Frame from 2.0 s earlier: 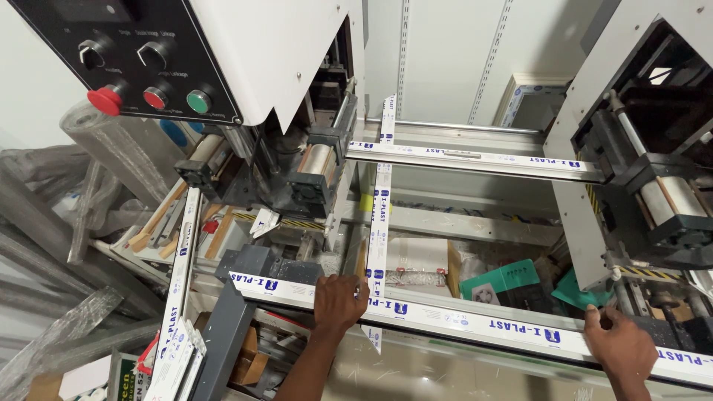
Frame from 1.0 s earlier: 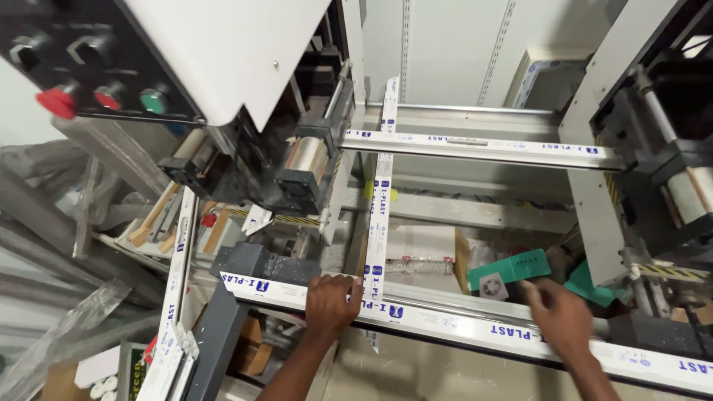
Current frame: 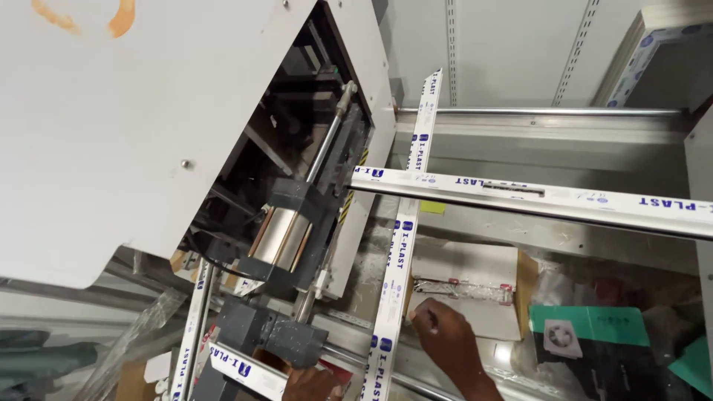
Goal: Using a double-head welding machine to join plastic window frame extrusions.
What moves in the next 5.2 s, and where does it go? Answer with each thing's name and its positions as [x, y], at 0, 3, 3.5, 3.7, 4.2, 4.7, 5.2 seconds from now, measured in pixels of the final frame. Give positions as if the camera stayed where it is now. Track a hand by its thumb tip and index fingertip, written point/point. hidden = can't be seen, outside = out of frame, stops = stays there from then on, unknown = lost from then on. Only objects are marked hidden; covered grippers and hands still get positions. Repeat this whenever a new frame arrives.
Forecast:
straight white I-PLAST profile: [254, 376] hidden outside outside outside outside outside

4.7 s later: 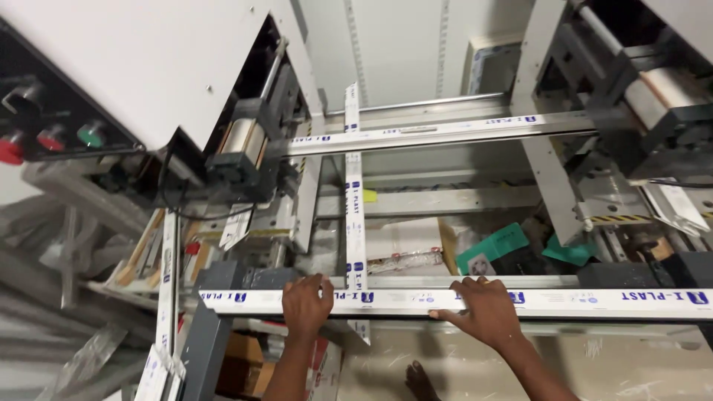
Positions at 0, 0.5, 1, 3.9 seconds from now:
straight white I-PLAST profile: [446, 302] [441, 304] [442, 301] [435, 172]
U-shaped white window frame with slot: [418, 133] [418, 133] [418, 133] [419, 177]
left hand: [324, 279]/[323, 280] [325, 277]/[322, 282] [325, 276]/[323, 283] [388, 180]/[366, 190]
right hand: [433, 318]/[453, 291] [436, 317]/[457, 290] [434, 315]/[459, 289] [596, 256]/[582, 235]

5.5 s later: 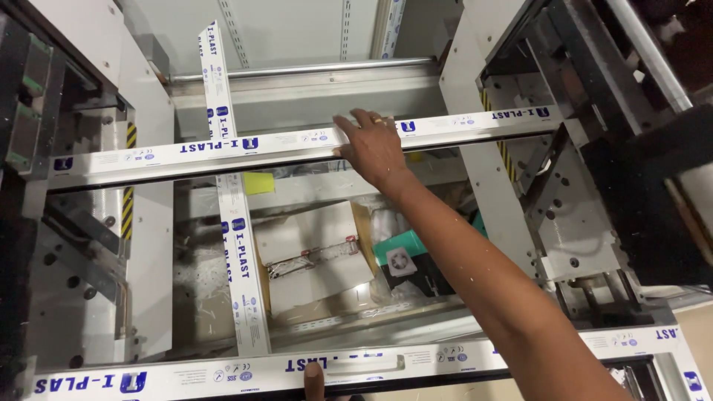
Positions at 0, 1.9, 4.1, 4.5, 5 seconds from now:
straight white I-PLAST profile: [312, 145] [339, 159] stops
right hand: [336, 156]/[338, 123] outside unknown

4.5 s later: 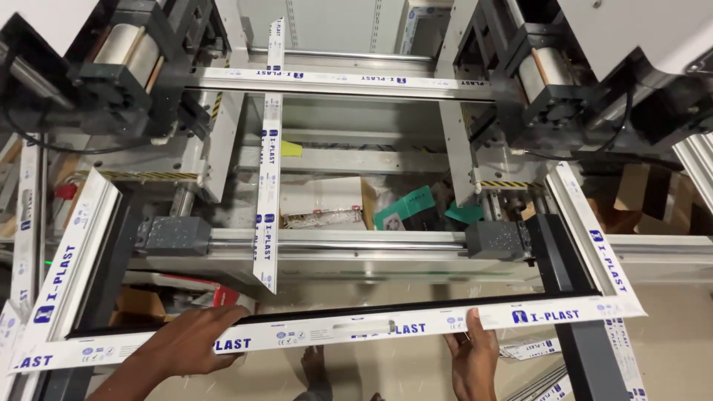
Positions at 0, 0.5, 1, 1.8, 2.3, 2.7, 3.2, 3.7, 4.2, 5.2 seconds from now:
U-shaped white window frame with slot: [362, 327] [364, 289] [352, 266] [347, 186] [349, 189] [346, 190] [350, 187] [351, 187] [351, 189] [358, 187]
left hand: [237, 357]/[250, 312] [231, 303]/[242, 271] [238, 267]/[249, 237] [326, 198]/[320, 178] [480, 199]/[474, 182] [482, 196]/[475, 187] [482, 197]/[476, 184] [484, 197]/[476, 185] [486, 200]/[480, 189] [487, 199]/[481, 188]
right hand: [476, 313]/[470, 310] [461, 279]/[457, 275] [441, 267]/[438, 265] [426, 227]/[448, 216] [551, 227]/[552, 229] [565, 193]/[570, 194] [585, 200]/[581, 202] [544, 174]/[545, 186] [658, 155]/[670, 155] [543, 222]/[561, 194]

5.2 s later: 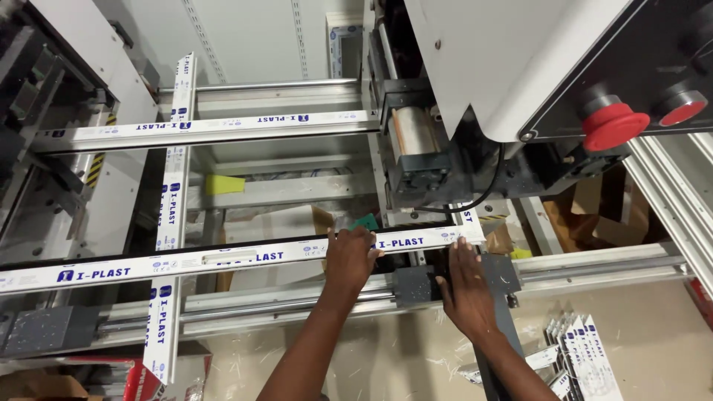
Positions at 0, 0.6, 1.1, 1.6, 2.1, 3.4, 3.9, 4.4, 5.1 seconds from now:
U-shaped white window frame with slot: [230, 258] [229, 258] [242, 253] [227, 253] [198, 261] stops
left hand: [381, 253]/[374, 240] [380, 251]/[374, 241] [357, 263]/[353, 246] [44, 347]/outside outside outside outside outside outside
right hand: [441, 276]/[456, 243] [449, 283]/[454, 243] [450, 283]/[451, 247] [285, 334]/[294, 335] outside outside outside outside outside

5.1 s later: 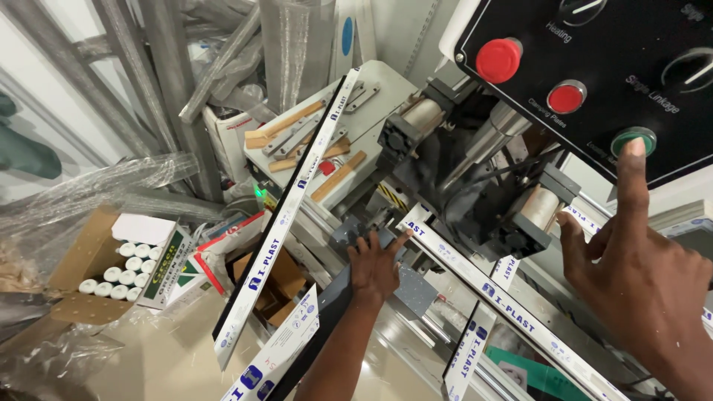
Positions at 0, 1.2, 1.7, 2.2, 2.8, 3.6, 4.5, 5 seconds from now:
U-shaped white window frame with slot: [596, 385] [614, 400] [596, 386] [581, 381] [567, 370] [569, 373] [565, 371] [563, 371]
left hand: [393, 265]/[407, 227] [399, 266]/[410, 228] [412, 273]/[426, 246] [475, 341]/[484, 327] [530, 369]/[537, 316] [544, 384]/[527, 324] [595, 387]/[582, 364] outside
right hand: [568, 235]/[645, 154] [525, 375]/[559, 329] [525, 379]/[582, 350] [528, 382]/[588, 357] outside outside outside outside

